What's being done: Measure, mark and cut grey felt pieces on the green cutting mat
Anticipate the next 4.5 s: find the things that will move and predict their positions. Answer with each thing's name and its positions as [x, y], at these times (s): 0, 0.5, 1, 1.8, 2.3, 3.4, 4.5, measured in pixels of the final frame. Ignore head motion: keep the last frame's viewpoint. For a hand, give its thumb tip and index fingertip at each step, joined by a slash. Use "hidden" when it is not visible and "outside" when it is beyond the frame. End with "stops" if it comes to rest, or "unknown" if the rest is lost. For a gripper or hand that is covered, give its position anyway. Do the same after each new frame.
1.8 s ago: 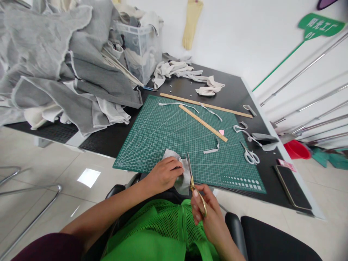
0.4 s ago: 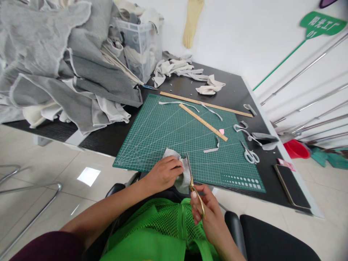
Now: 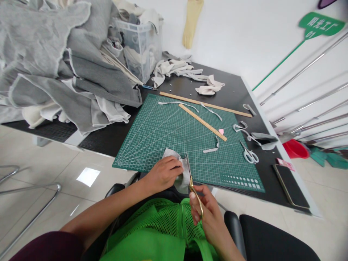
grey felt square: [181, 173] [181, 173] [182, 174] [184, 141] [185, 142] [184, 139] [182, 139]
gold-handled scissors: [191, 186] [193, 187] [231, 174] [245, 163] [240, 120] [235, 125] [228, 121]
thin grey felt offcut: hidden hidden [228, 148] [238, 144] [227, 107] [226, 112] [226, 112]
left hand: [178, 171]/[184, 172] [177, 171]/[184, 172] [183, 166]/[188, 156] [188, 131]/[192, 122] [186, 140]/[192, 130] [188, 131]/[190, 126] [173, 125]/[174, 121]
right hand: [191, 193]/[191, 192] [196, 192]/[195, 193] [236, 179]/[233, 181] [245, 167]/[245, 169] [237, 121]/[240, 122] [234, 132]/[235, 129] [224, 127]/[222, 125]

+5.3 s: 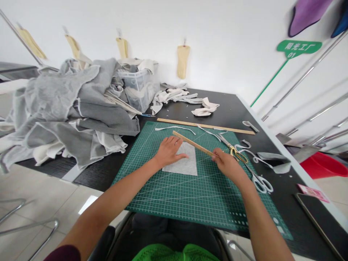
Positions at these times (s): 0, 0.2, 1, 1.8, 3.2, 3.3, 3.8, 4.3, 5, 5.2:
grey felt square: [182, 159] [180, 160] [181, 173] stops
short wooden ruler: [199, 146] [199, 158] [196, 167] [195, 171] [195, 172] [195, 172] [200, 168] [198, 159] [200, 156] [201, 157]
left hand: [187, 155]/[182, 142] [182, 146]/[180, 137] [180, 161]/[182, 157] [177, 166]/[184, 158] [178, 163]/[183, 157] [179, 153]/[182, 149] [186, 162]/[182, 164] [169, 153]/[170, 151] [168, 154]/[171, 153] [167, 151]/[170, 151]
right hand: [215, 156]/[214, 158] [213, 165]/[215, 163] [207, 170]/[205, 167] [200, 174]/[199, 173] [201, 175]/[200, 173] [201, 174]/[200, 173] [200, 169]/[200, 168] [200, 160]/[197, 158] [202, 158]/[198, 156] [202, 158]/[198, 156]

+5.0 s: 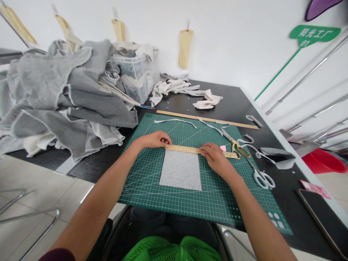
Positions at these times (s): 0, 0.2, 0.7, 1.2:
left hand: [168, 148]/[171, 146] [167, 145]/[170, 145] [167, 145]/[169, 146] [174, 141]/[173, 141]

